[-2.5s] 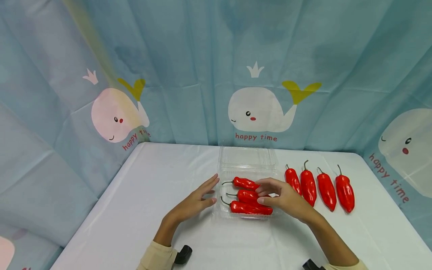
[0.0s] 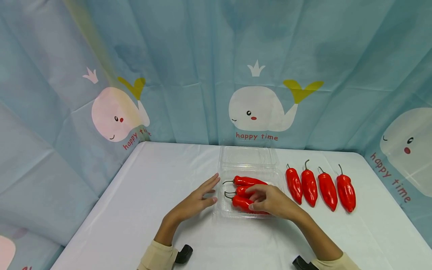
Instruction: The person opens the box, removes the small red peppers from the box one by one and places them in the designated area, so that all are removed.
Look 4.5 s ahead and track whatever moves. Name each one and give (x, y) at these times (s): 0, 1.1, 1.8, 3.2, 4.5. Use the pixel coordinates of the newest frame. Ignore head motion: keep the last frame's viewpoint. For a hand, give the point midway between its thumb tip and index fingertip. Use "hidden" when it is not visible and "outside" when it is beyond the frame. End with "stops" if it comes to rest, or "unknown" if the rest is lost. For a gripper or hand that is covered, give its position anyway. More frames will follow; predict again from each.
red pepper: (248, 206) (254, 196) (260, 191) (290, 196) (308, 216)
right hand: (244, 203) (249, 191) (259, 183) (289, 185) (309, 204)

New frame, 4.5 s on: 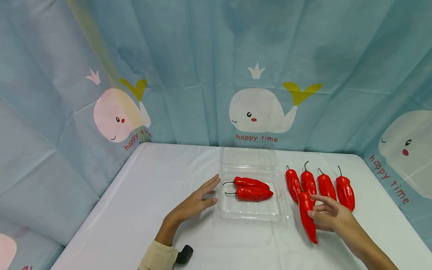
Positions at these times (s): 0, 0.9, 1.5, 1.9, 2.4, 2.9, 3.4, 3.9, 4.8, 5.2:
red pepper: (307, 217) (307, 228) stops
right hand: (308, 204) (307, 214) (307, 217) (307, 217) (308, 216) (311, 214) (313, 204) (308, 196) (287, 186) (275, 185)

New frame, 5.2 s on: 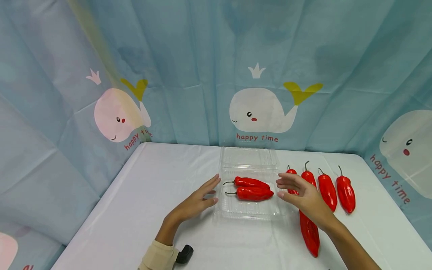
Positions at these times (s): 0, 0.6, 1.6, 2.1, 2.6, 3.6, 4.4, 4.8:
right hand: (276, 185) (259, 186) (250, 186) (247, 191) (244, 196) (245, 197) (249, 192) (253, 187)

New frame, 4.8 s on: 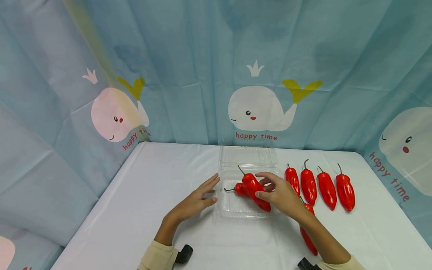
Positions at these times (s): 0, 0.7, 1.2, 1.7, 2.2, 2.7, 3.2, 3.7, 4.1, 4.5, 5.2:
red pepper: (257, 192) (266, 188) (280, 191) (294, 195) (307, 201) (316, 208) (324, 216) (328, 223) (328, 226) stops
right hand: (253, 186) (265, 180) (279, 180) (294, 185) (307, 191) (318, 197) (327, 203) (329, 211) stops

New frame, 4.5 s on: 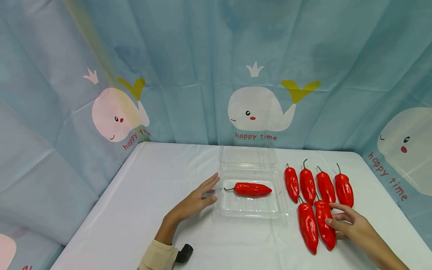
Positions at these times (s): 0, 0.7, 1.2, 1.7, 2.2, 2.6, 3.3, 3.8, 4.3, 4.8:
right hand: (325, 214) (327, 212) (328, 203) (320, 195) (303, 189) (290, 186) (269, 185) (257, 185) (248, 183) (245, 183)

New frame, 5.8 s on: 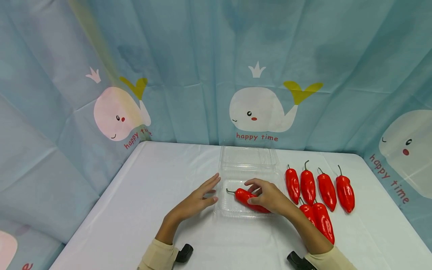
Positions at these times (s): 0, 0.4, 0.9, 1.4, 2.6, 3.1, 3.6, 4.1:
red pepper: (251, 200) (252, 202) (253, 200) (255, 195) (275, 189) (287, 195) (300, 201) (311, 205)
right hand: (243, 195) (244, 197) (245, 194) (249, 187) (272, 177) (285, 181) (299, 188) (311, 193)

